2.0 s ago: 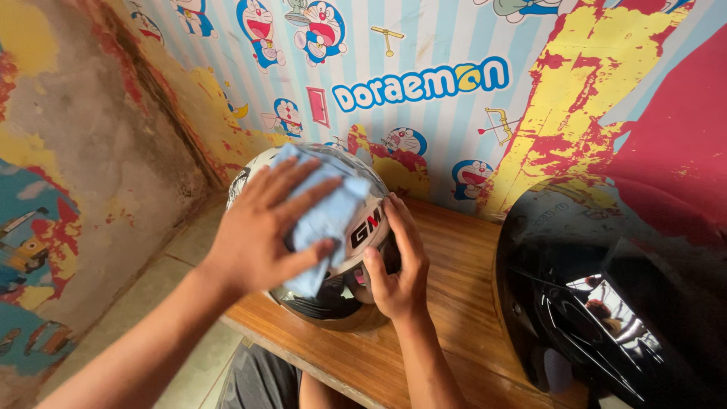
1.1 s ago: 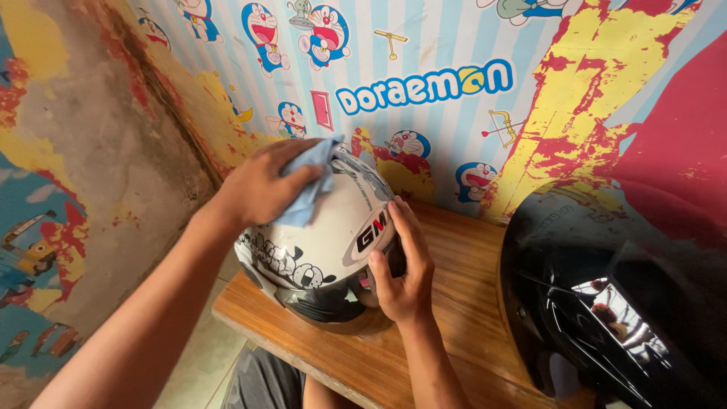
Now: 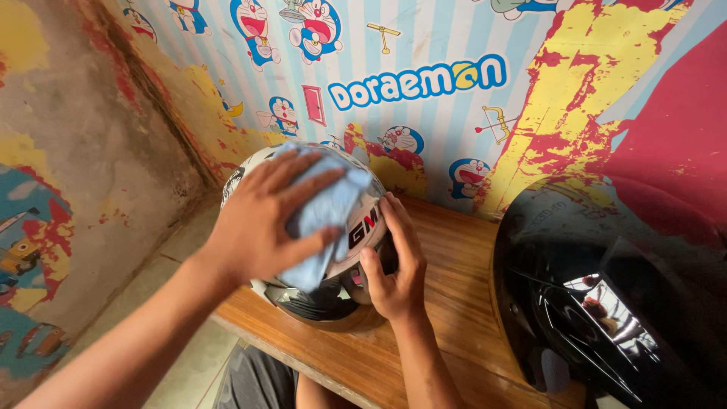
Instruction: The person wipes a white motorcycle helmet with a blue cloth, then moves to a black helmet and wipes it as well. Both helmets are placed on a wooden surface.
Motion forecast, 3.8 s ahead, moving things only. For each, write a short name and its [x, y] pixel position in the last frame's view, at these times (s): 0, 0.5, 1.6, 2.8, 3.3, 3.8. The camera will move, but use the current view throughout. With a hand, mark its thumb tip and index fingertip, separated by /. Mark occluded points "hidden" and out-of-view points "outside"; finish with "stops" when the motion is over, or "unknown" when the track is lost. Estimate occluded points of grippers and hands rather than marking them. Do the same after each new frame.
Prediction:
blue cloth: [321, 212] [371, 197] [371, 205] [307, 154] [300, 196] [318, 181]
left hand: [335, 233]/[339, 169] [383, 229]/[389, 182] [378, 234]/[387, 182] [316, 157]/[303, 137] [321, 223]/[295, 157] [332, 164]/[326, 141]
right hand: [366, 245]/[388, 201] [366, 251]/[414, 192] [399, 235]/[415, 199] [392, 237]/[397, 205] stops

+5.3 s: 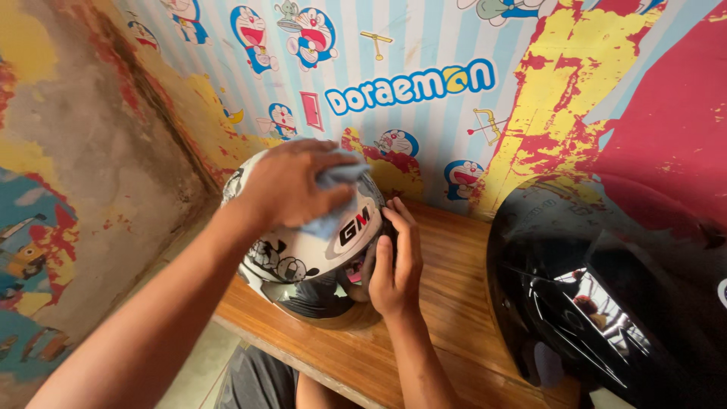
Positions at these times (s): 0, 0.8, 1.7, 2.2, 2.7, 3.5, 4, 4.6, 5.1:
blue cloth: [334, 191] [335, 185] [342, 189] [283, 201] [331, 188] [345, 191] [362, 220] [367, 232] [355, 234]
left hand: [347, 189]/[350, 158] [351, 179]/[347, 153] [359, 184]/[353, 159] [310, 223]/[307, 171] [357, 192]/[359, 158] [400, 201]/[393, 159] [318, 152]/[331, 140] [310, 163]/[319, 146] [309, 165]/[317, 147]
right hand: [387, 236]/[388, 209] [387, 236]/[386, 209] [386, 236]/[387, 210] [388, 234]/[390, 208] [388, 234]/[389, 208] [404, 242]/[411, 202] [395, 243]/[421, 208] [377, 209]/[386, 186] [319, 245]/[371, 198]

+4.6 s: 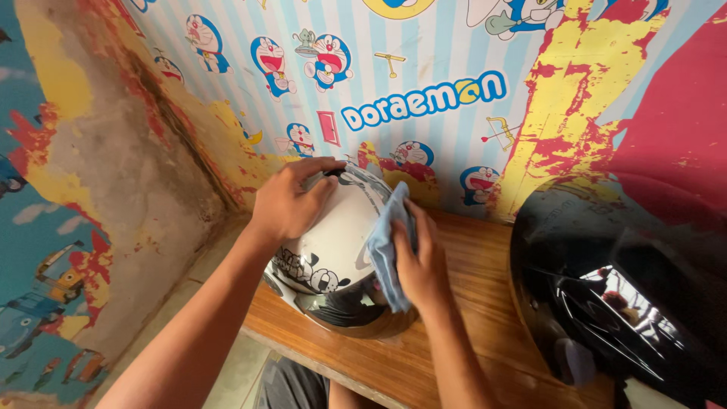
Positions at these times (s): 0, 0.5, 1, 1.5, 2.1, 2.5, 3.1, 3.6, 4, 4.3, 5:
blue cloth: [390, 244] [378, 247] [397, 290] [400, 238] [352, 243] [420, 241] [408, 271] [392, 286] [343, 287] [395, 287] [414, 277]
right hand: [398, 222]/[405, 199] [345, 259]/[392, 212] [370, 303]/[413, 270] [401, 219]/[404, 195] [310, 277]/[331, 228] [429, 233]/[415, 249] [408, 260]/[429, 224] [368, 313]/[385, 275] [319, 345]/[296, 297] [369, 312]/[387, 276] [399, 289]/[416, 259]

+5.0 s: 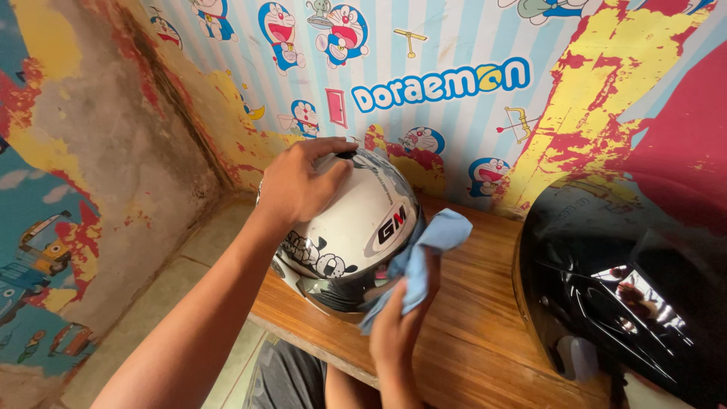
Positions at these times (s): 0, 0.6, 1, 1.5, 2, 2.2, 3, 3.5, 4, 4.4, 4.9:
blue cloth: [420, 264] [404, 239] [384, 188] [411, 204] [477, 215] [497, 221] [588, 206] [501, 234] [449, 221] [420, 219] [382, 217]
white motorcycle helmet: [344, 234] [340, 233] [341, 237] [349, 238] [357, 255] stops
left hand: [345, 166]/[351, 146] [344, 166]/[348, 146] [343, 163]/[341, 138] [355, 176]/[355, 147] [380, 195]/[395, 123] [414, 227]/[443, 153] [476, 238]/[472, 199] [458, 299]/[476, 145] [387, 155]/[405, 155] [372, 177]/[391, 168] [341, 109]/[352, 108]
right hand: [405, 275]/[423, 245] [377, 280]/[396, 245] [387, 208]/[397, 178] [420, 227]/[419, 204] [525, 202]/[491, 173] [557, 190]/[512, 156] [706, 181]/[647, 125] [561, 192]/[530, 177] [508, 218]/[501, 182] [485, 185]/[480, 176] [504, 141]/[501, 125]

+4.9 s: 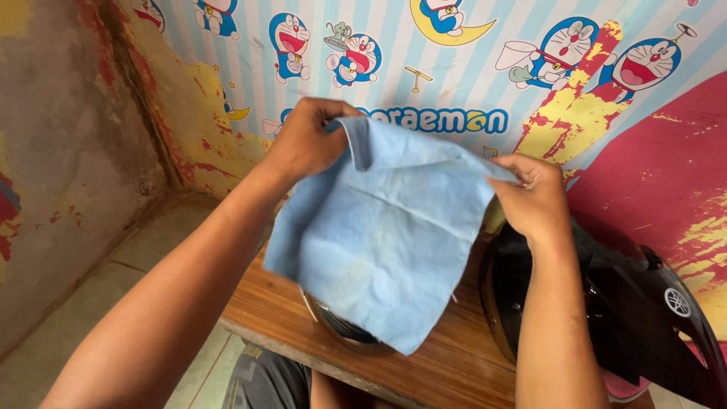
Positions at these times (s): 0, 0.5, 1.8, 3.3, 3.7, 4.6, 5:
blue cloth: [381, 227] [400, 158] [416, 180] [422, 232] [425, 228] [390, 178] [380, 221]
left hand: [360, 127]/[369, 127] [344, 108]/[358, 118] [371, 163]/[369, 142] [396, 249]/[406, 144] [386, 257]/[430, 202] [360, 152]/[369, 145] [334, 136]/[368, 151]
right hand: [488, 174]/[486, 161] [507, 165]/[508, 155] [451, 174]/[462, 142] [448, 192]/[442, 179] [463, 198]/[447, 190] [404, 201]/[401, 178] [367, 267]/[364, 225]

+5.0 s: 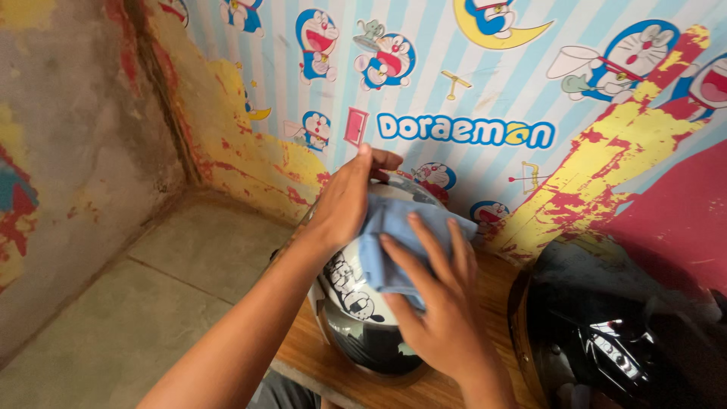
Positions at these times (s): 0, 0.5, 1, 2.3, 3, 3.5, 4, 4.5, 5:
blue cloth: [409, 244] [414, 229] [431, 197] [462, 263] [466, 268] [479, 235] outside outside outside
white motorcycle helmet: [381, 278] [380, 282] [382, 281] [389, 273] [398, 277] [395, 269] [392, 281] [398, 264] [398, 264]
black motorcycle helmet: [619, 327] [619, 327] [619, 327] [619, 327] [619, 327] [619, 327] [625, 361] [610, 368] [599, 363]
left hand: [364, 148]/[397, 165] [356, 154]/[386, 167] [385, 178]/[387, 172] [394, 191]/[392, 186] [427, 230]/[423, 186] [432, 214]/[435, 186] [458, 212]/[434, 188] [609, 306]/[595, 280] outside/[722, 307]
right hand: [392, 294]/[392, 247] [407, 264]/[401, 229] [434, 218]/[425, 207] [465, 276]/[444, 275] [465, 280]/[436, 271] [484, 263]/[486, 239] outside [709, 376]/outside [690, 373]/outside

